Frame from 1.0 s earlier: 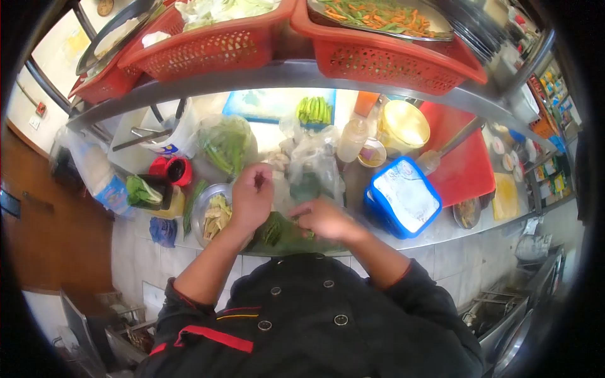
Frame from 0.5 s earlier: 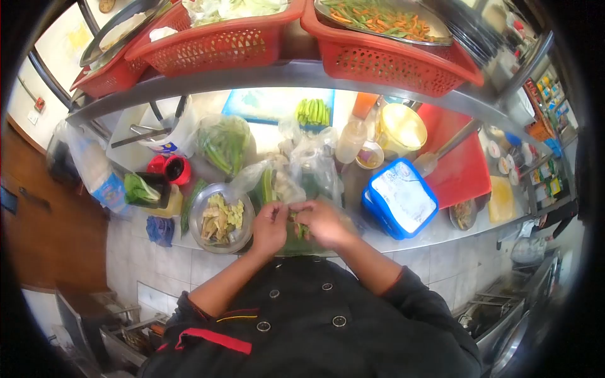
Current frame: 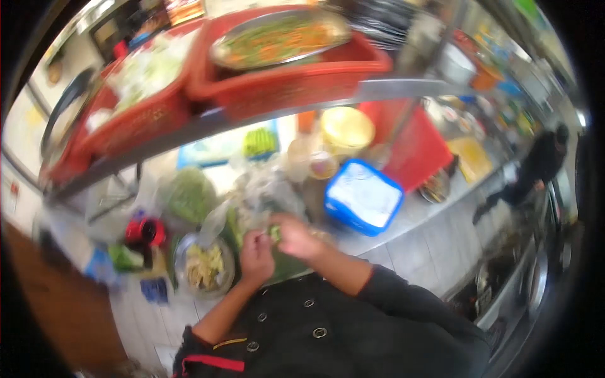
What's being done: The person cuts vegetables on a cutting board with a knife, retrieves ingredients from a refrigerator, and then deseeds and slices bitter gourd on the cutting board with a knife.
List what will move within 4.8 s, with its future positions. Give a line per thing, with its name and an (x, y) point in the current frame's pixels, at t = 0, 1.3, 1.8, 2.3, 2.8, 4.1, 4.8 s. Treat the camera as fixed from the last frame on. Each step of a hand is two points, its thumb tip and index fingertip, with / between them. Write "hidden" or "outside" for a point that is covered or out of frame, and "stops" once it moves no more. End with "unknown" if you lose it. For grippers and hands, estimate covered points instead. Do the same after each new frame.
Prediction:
steel cleaver: hidden (304, 237) (304, 237) (305, 235) (295, 243) (284, 240) (283, 244)
small clear plastic bag: (257, 215) (259, 199) (215, 163) (212, 183) stops
dark green vegetable piece: (248, 264) (248, 264) (248, 264) (248, 258) (271, 237) (273, 243) (275, 246)
handful of green vegetable pieces: (275, 232) (250, 213) (216, 175) hidden hidden hidden hidden
left hand: (264, 235)/(264, 234) (235, 160)/(237, 162) (185, 135)/(184, 135) (256, 267)/(251, 259) (276, 249)/(275, 237) (276, 251)/(274, 241) (274, 253)/(274, 244)
right hand: (272, 234)/(267, 225) (254, 172)/(263, 162) (323, 243)/(325, 231) (336, 259)/(334, 245) (323, 259)/(323, 254) (304, 256)/(303, 251) (304, 262)/(303, 256)

